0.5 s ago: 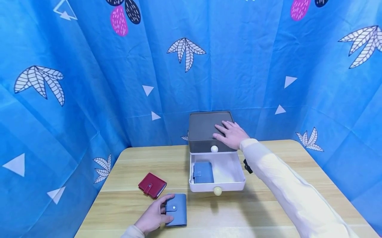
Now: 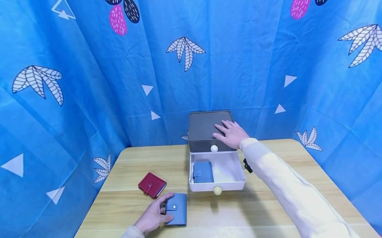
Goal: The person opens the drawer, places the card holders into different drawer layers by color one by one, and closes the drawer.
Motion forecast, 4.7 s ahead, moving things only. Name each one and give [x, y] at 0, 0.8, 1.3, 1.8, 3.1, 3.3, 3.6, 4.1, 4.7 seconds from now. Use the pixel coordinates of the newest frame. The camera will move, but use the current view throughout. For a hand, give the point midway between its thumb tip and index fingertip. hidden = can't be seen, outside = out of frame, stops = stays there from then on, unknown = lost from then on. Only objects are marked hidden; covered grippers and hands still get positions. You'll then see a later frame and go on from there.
blue card holder: [177, 209] [174, 204] [172, 197] [173, 188] [200, 171] [202, 169] [207, 168] [213, 167] [217, 169]
left hand: [171, 205] [168, 200] [165, 193] [165, 184] [191, 166] [193, 165] [198, 163] [206, 162] [211, 163]

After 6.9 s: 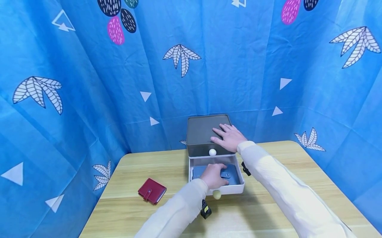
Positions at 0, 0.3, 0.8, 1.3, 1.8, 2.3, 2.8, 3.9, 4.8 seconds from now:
white drawer with yellow knob: [221, 188] [221, 188] [221, 188] [221, 188] [221, 188] [221, 188] [221, 188] [221, 188] [214, 179]
left hand: [227, 175] [226, 176] [226, 177] [226, 177] [225, 177] [224, 174] [222, 172] [214, 195] [215, 202]

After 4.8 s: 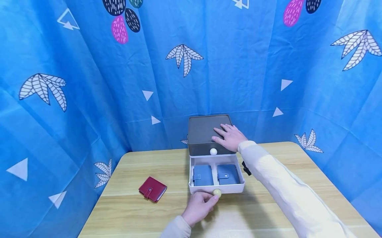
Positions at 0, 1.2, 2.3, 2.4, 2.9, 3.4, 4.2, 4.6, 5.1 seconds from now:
white drawer with yellow knob: [216, 177] [217, 177] [217, 174] [217, 174] [215, 170] [215, 167] [214, 164] [214, 163] [213, 161]
left hand: [215, 200] [218, 199] [218, 196] [218, 195] [216, 189] [215, 183] [214, 175] [214, 172] [213, 170]

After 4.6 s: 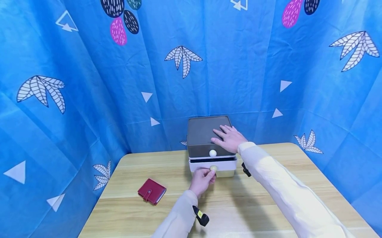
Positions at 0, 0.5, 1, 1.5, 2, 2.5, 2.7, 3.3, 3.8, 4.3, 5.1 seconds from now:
yellow-green drawer with gray knob: [221, 174] [221, 174] [221, 174] [221, 174] [221, 174] [221, 174] [221, 174] [221, 174] [213, 171] stops
left hand: [213, 173] [212, 171] [212, 170] [213, 171] [210, 178] [211, 181] [212, 181] [213, 179] stops

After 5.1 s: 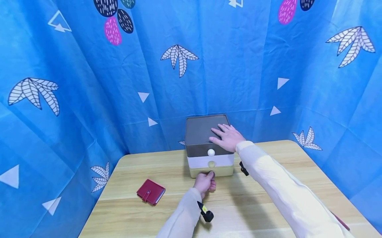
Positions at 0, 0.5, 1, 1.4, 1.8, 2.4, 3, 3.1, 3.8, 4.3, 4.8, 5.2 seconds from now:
yellow-green drawer with gray knob: [212, 171] [212, 171] [212, 172] [212, 174] [212, 176] [213, 178] [214, 181] [214, 181] [215, 184] stops
left hand: [212, 176] [212, 177] [212, 179] [213, 182] [214, 185] [215, 190] [216, 195] [217, 196] [218, 202] [218, 205] stops

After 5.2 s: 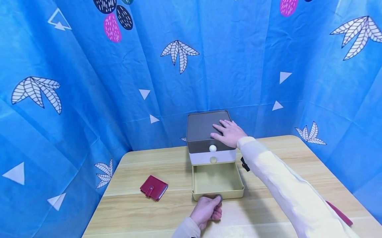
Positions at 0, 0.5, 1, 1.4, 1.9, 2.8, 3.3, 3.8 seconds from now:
left hand: [220, 203] [217, 206] [208, 196] [189, 186] [167, 183] [145, 186] [148, 186] [150, 188]

